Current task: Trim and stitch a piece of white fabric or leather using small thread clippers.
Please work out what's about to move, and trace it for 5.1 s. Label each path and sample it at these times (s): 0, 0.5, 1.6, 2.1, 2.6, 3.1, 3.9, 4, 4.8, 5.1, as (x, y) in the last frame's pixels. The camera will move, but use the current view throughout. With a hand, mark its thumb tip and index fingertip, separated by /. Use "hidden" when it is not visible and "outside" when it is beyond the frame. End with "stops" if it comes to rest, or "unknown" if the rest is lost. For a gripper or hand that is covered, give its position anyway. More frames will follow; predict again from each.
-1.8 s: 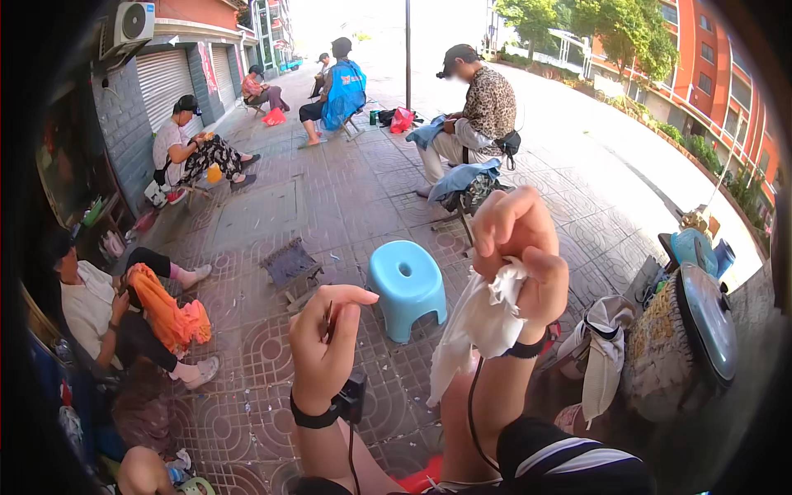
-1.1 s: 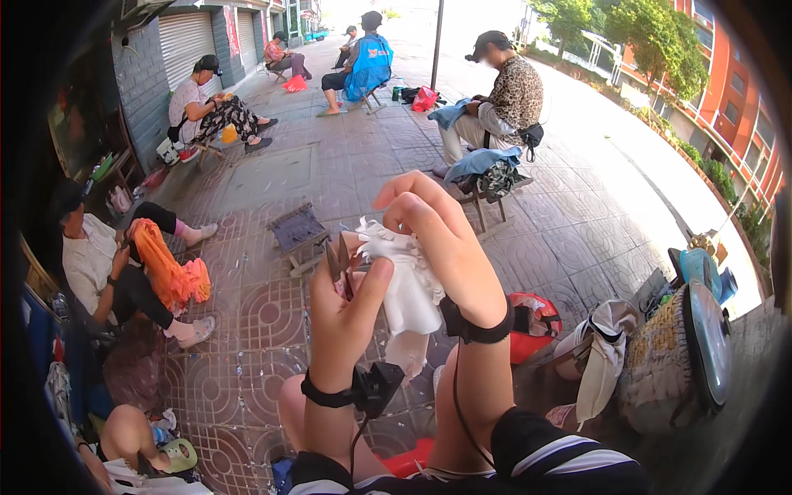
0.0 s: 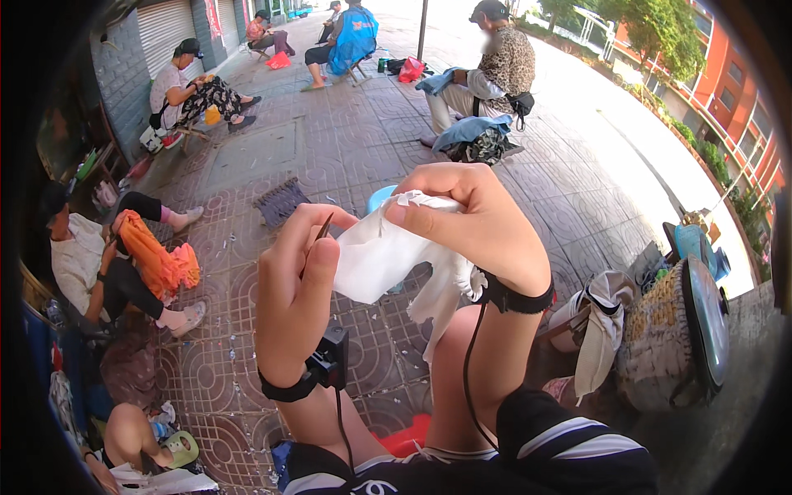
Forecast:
white fabric piece: (406, 250) (417, 255) (413, 280) (412, 284) (412, 288) (413, 296) (408, 304) (409, 304) (412, 300) (412, 298)
small dark thread clippers: (318, 238) (342, 276) (323, 271) (316, 285) (323, 289) (324, 284) (324, 292) (325, 292) (327, 292) (329, 286)
left hand: (338, 228)/(347, 231) (378, 284)/(350, 256) (353, 273)/(323, 253) (350, 290)/(326, 272) (353, 295)/(325, 281) (354, 290)/(324, 278) (351, 299)/(329, 285) (351, 298)/(330, 285) (356, 299)/(331, 287) (357, 295)/(328, 277)
right hand: (393, 209)/(401, 217) (388, 211)/(410, 223) (393, 254)/(398, 248) unknown

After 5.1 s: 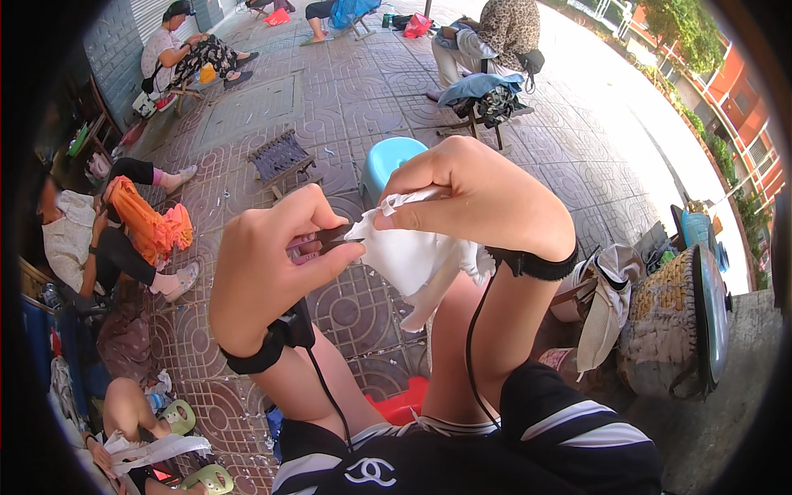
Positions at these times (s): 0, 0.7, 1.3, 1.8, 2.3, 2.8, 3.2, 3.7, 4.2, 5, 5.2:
white fabric piece: (421, 256) (418, 252) (419, 253) (416, 249) (415, 248) (416, 254) (416, 250) (420, 237) (419, 239) stops
small dark thread clippers: (324, 240) (317, 239) (312, 236) (322, 222) (320, 232) (316, 233) (312, 232) (323, 222) (323, 219) (312, 220) (311, 221)
left hand: (356, 251)/(323, 230) (350, 243)/(319, 231) (346, 240)/(314, 233) (352, 233)/(312, 214) (350, 237)/(314, 224) (345, 236)/(314, 226) (345, 233)/(312, 224) (353, 228)/(317, 214) (354, 223)/(315, 211) (341, 217)/(309, 213) (342, 215)/(309, 212)
right hand: (390, 225)/(394, 215) (392, 216)/(390, 209) (389, 218)/(391, 207) (383, 212)/(394, 202) (382, 214)/(394, 204) (382, 221)/(393, 211) (389, 217)/(394, 206) (391, 192)/(412, 190) (379, 195)/(407, 195) stops

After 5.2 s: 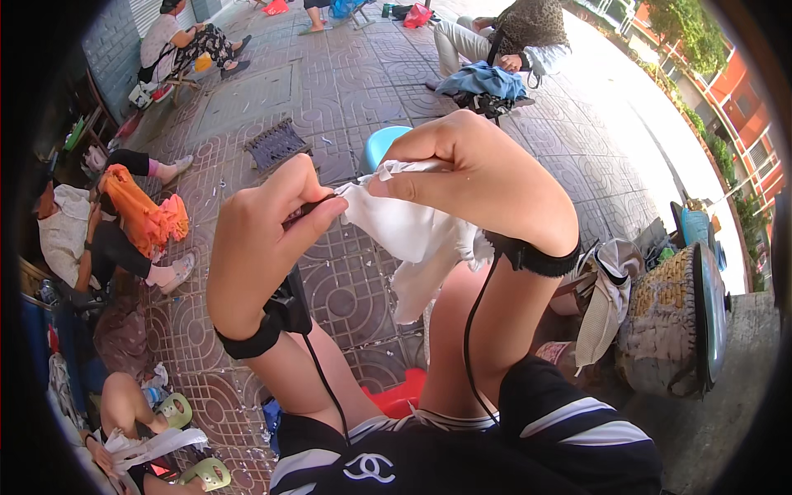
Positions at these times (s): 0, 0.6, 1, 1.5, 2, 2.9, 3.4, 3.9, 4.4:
white fabric piece: (418, 233) (419, 224) (417, 228) (411, 218) (392, 212) (397, 215) (398, 229) (397, 234) (395, 236)
small dark thread clippers: (308, 209) (319, 214) (309, 213) (299, 187) (297, 200) (316, 204) (307, 202) (304, 208) (300, 210)
left hand: (341, 202)/(307, 199) (352, 222)/(310, 203) (349, 220)/(308, 199) (336, 177)/(321, 173) (325, 183)/(315, 183) (355, 207)/(319, 197) (348, 204)/(313, 196) (340, 203)/(315, 201) (336, 205)/(310, 205)
right hand: (381, 187)/(412, 185) (385, 170)/(407, 175) (378, 168)/(412, 172) (368, 160)/(382, 151) (357, 149)/(365, 150) (348, 145)/(382, 153) (342, 163)/(373, 160) (336, 173)/(370, 166) (332, 175)/(361, 169)

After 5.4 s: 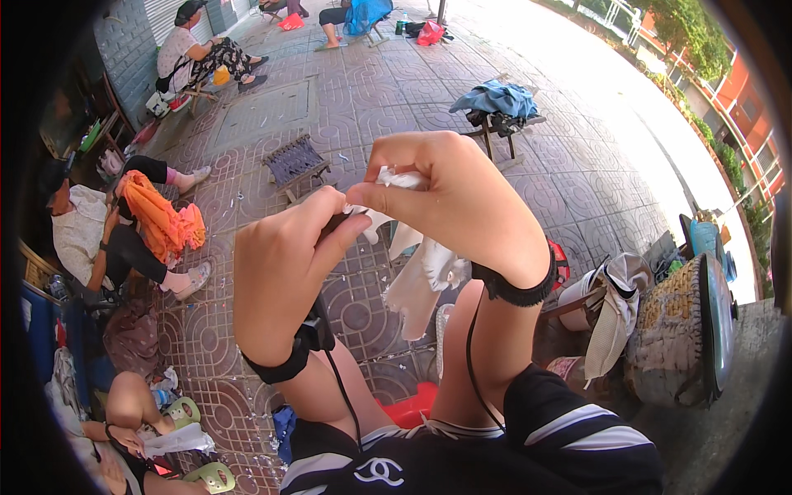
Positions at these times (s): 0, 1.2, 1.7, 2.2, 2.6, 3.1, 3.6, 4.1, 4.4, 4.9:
white fabric piece: (415, 251) (382, 230) (361, 243) (372, 243) (398, 235) (427, 252) (424, 256) (417, 268) (415, 270) (413, 276)
small dark thread clippers: (333, 224) (292, 183) (301, 187) (283, 197) (297, 212) (324, 245) (344, 245) (348, 243) (341, 236) (346, 246)
left hand: (362, 222)/(336, 219) (328, 164)/(331, 166) (335, 171)/(342, 176) (330, 173)/(328, 178) (343, 190)/(335, 194) (375, 245)/(336, 234) (389, 257)/(339, 220) (370, 255)/(334, 231) (376, 244)/(328, 225) (375, 251)/(334, 234)
right hand: (363, 195)/(380, 181) (376, 161)/(378, 153) (372, 183)/(377, 167) (382, 167)/(384, 170) (385, 172)/(395, 181) (401, 184)/(415, 191) (396, 193)/(417, 197) (384, 206)/(413, 211) (381, 207)/(408, 213) (381, 222)/(398, 218)

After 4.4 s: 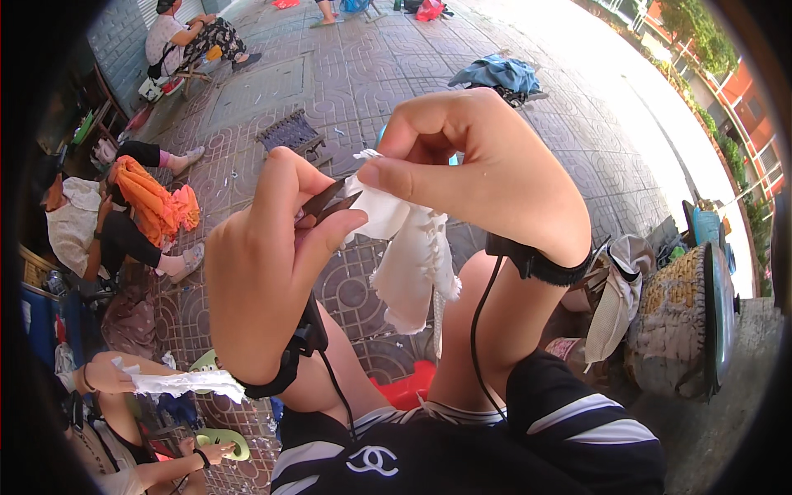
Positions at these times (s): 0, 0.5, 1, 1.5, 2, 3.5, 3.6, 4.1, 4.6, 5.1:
white fabric piece: (408, 243) (406, 249) (405, 254) (402, 250) (402, 245) (402, 261) (400, 262) (395, 263) (395, 265) (405, 254)
small dark thread clippers: (325, 205) (332, 217) (328, 225) (330, 229) (341, 220) (345, 233) (343, 235) (332, 238) (334, 244) (339, 243)
left hand: (364, 213)/(312, 193) (364, 221)/(318, 203) (346, 225)/(319, 212) (359, 229)/(324, 216) (371, 232)/(332, 206) (380, 237)/(342, 202) (376, 240)/(339, 208) (375, 237)/(338, 217) (375, 239)/(331, 231) (372, 247)/(331, 231)
right hand: (369, 171)/(400, 179) (369, 189)/(389, 184) (377, 198)/(385, 189) (377, 200)/(385, 188) (382, 193)/(389, 182) (368, 203)/(385, 202) (370, 205)/(386, 201) (369, 213)/(382, 208) (368, 212)/(380, 203) (379, 198)/(394, 190)

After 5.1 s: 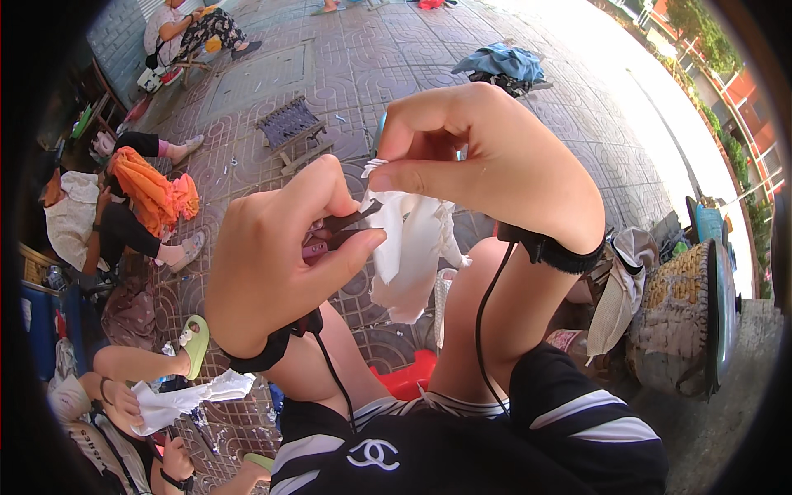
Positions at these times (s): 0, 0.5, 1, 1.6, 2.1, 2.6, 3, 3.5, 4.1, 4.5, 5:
white fabric piece: (411, 240) (405, 246) (411, 243) (411, 250) (409, 251) (413, 252) (410, 254) (409, 254) (409, 255) (404, 254) (399, 247)
small dark thread clippers: (342, 228) (330, 220) (333, 210) (338, 219) (339, 221) (335, 225) (330, 221) stops
left hand: (376, 233)/(333, 215) (350, 223)/(324, 199) (349, 224)/(317, 199) (355, 231)/(327, 202) (358, 231)/(325, 211) (358, 226)/(322, 217) (356, 219)/(320, 214) (360, 220)/(325, 209) (356, 221)/(319, 214) (372, 223)/(331, 208) (366, 219)/(326, 205)
right hand: (384, 181)/(400, 173) (383, 201)/(391, 182) (387, 185)/(397, 175) (383, 194)/(396, 178) (382, 193)/(389, 179) (382, 198)/(392, 181) (379, 203)/(387, 183) (381, 200)/(388, 183) (379, 200)/(390, 186) (380, 200)/(388, 186) (381, 195)/(390, 179)

